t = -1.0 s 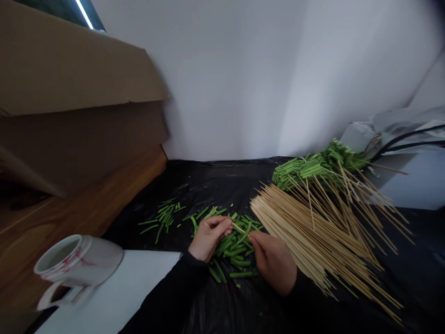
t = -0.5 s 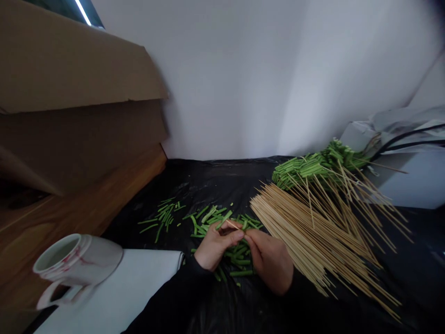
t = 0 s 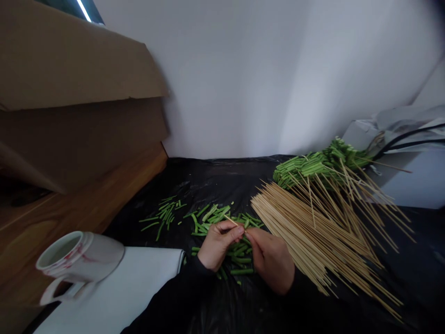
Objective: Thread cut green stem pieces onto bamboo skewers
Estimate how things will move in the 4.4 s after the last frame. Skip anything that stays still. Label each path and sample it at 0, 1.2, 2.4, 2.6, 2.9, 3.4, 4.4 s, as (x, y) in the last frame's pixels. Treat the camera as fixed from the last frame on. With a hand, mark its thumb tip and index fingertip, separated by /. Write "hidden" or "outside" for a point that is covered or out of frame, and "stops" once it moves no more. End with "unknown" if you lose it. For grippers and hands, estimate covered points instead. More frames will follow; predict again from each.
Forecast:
bamboo skewer: (241, 228) (244, 230) (242, 227) (248, 218) (256, 212) (255, 213) (245, 225)
cut green stem piece: hidden (229, 220) (245, 219) (247, 218) (256, 213) (255, 214) (248, 226)
left hand: (246, 229)/(244, 233) (231, 215)/(234, 215) (247, 228)/(247, 230) (240, 221)/(241, 219) (242, 235)/(249, 235) (244, 237)/(246, 238) (226, 212)/(228, 207)
right hand: (251, 237)/(246, 246) (253, 236)/(253, 250) (251, 235)/(248, 244) (257, 227)/(251, 233) (264, 221)/(259, 225) (263, 222)/(258, 226) (256, 233)/(253, 242)

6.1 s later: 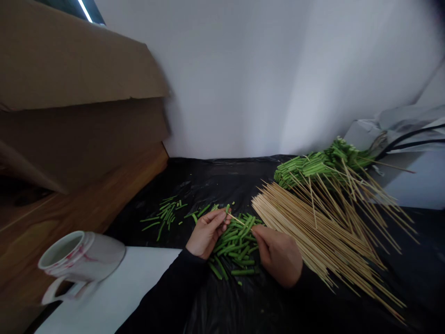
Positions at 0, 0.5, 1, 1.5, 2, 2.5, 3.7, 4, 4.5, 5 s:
bamboo skewer: (245, 225) (246, 227) (245, 227) (245, 228) (245, 228) (245, 227) (244, 229) (242, 226) (244, 222) (254, 215)
cut green stem piece: (249, 226) (248, 228) (248, 228) (248, 229) (248, 229) (248, 228) (247, 230) (246, 228) (247, 224) (256, 216)
cut green stem piece: (227, 212) (228, 214) (229, 213) (229, 214) (230, 215) (230, 213) (232, 217) (239, 223) (243, 221) (252, 214)
left hand: (227, 214)/(230, 210) (229, 215)/(230, 213) (230, 215)/(229, 210) (231, 216)/(231, 215) (232, 217)/(231, 216) (231, 216)/(231, 212) (236, 219)/(236, 221) (241, 224)/(242, 227) (240, 224)/(240, 224) (234, 243)/(230, 236)
right hand: (257, 234)/(255, 242) (260, 237)/(254, 239) (258, 237)/(252, 242) (259, 239)/(253, 244) (260, 239)/(253, 244) (257, 238)/(253, 247) (255, 237)/(251, 248) (254, 235)/(248, 244) (257, 233)/(250, 238) (266, 226)/(258, 229)

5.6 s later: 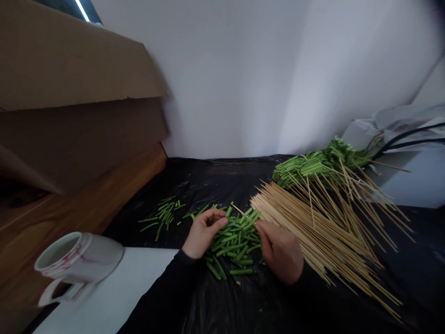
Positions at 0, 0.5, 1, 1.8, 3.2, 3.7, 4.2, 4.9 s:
bamboo skewer: (248, 218) (244, 224) (243, 225) (244, 226) stops
cut green stem piece: (250, 219) (247, 226) (246, 227) (247, 227) stops
cut green stem piece: (248, 216) (243, 223) (243, 224) (243, 225) stops
right hand: (261, 228)/(254, 232) (258, 234)/(251, 239) (256, 235)/(250, 240) (255, 235)/(251, 242) (257, 239)/(251, 245) stops

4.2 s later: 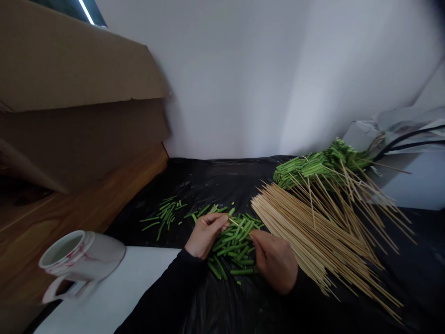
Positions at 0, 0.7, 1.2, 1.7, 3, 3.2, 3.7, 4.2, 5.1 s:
bamboo skewer: (243, 228) (243, 229) (243, 229) (242, 229) (251, 216) (251, 216) (249, 218) (243, 227) (243, 227)
cut green stem piece: (246, 230) (246, 230) (246, 230) (245, 231) (253, 218) (253, 218) (251, 220) (245, 228) (245, 228)
cut green stem piece: (243, 227) (242, 228) (243, 228) (242, 228) (249, 215) (249, 215) (248, 218) (241, 225) (241, 225)
cut green stem piece: (230, 214) (231, 215) (232, 216) (237, 221) (245, 211) (245, 211) (244, 214) (236, 221) (237, 221)
left hand: (230, 217)/(231, 219) (232, 218)/(232, 220) (232, 219)/(233, 221) (237, 222)/(237, 226) (233, 231)/(233, 231) (230, 231)/(230, 230) (221, 214)/(226, 211) (224, 214)/(226, 211) (225, 216)/(228, 212)
right hand: (257, 239)/(250, 246) (255, 240)/(250, 247) (256, 240)/(251, 248) (254, 239)/(248, 246) (263, 227)/(259, 235) (263, 227)/(259, 233) (262, 229)/(257, 236) (255, 236)/(251, 243) (256, 236)/(251, 241)

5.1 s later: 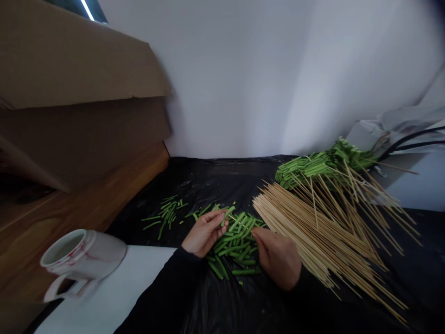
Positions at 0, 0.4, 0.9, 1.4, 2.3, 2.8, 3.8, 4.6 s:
cut green stem piece: (238, 221) (239, 222) (238, 223) (239, 223) (240, 224) (246, 215) (245, 216) (240, 223)
cut green stem piece: (227, 213) (229, 214) (229, 214) (232, 217) (236, 221) (242, 212) (241, 214) (237, 220)
left hand: (227, 215)/(230, 211) (230, 216)/(231, 212) (229, 216)/(230, 214) (232, 217)/(232, 216) (237, 221)/(238, 221) (232, 217)/(234, 218) (228, 216)/(228, 213) (228, 217)/(227, 212)

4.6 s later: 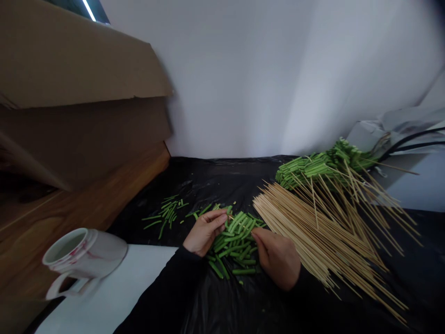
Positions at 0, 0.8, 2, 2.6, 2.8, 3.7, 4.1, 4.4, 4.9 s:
bamboo skewer: (246, 227) (246, 227) (246, 229) (245, 229) (246, 229) (246, 230) (246, 228) (245, 228) (244, 218)
cut green stem piece: (248, 228) (247, 228) (248, 230) (247, 230) (248, 230) (247, 231) (247, 229) (245, 227) (227, 207)
cut green stem piece: (244, 225) (244, 225) (244, 227) (244, 227) (244, 227) (244, 229) (244, 226) (242, 224) (223, 205)
cut green stem piece: (241, 223) (240, 222) (241, 224) (240, 224) (241, 224) (240, 225) (240, 223) (239, 221) (220, 204)
cut green stem piece: (237, 220) (237, 220) (237, 221) (237, 221) (237, 221) (237, 222) (237, 220) (236, 218) (217, 203)
cut green stem piece: (228, 212) (229, 213) (230, 214) (230, 214) (231, 214) (233, 218) (234, 216) (233, 215) (213, 202)
left hand: (229, 217)/(228, 211) (229, 216)/(228, 211) (229, 218)/(229, 213) (230, 216)/(230, 214) (231, 217)/(231, 215) (233, 222)/(233, 220) (234, 219)/(235, 221) (237, 221)/(234, 225) (225, 212)/(219, 208)
right hand: (257, 236)/(253, 244) (258, 236)/(255, 245) (257, 237)/(255, 247) (257, 237)/(255, 247) (257, 238)/(255, 248) (258, 240)/(254, 249) (258, 236)/(254, 246) (257, 236)/(252, 242) (263, 229)/(257, 231)

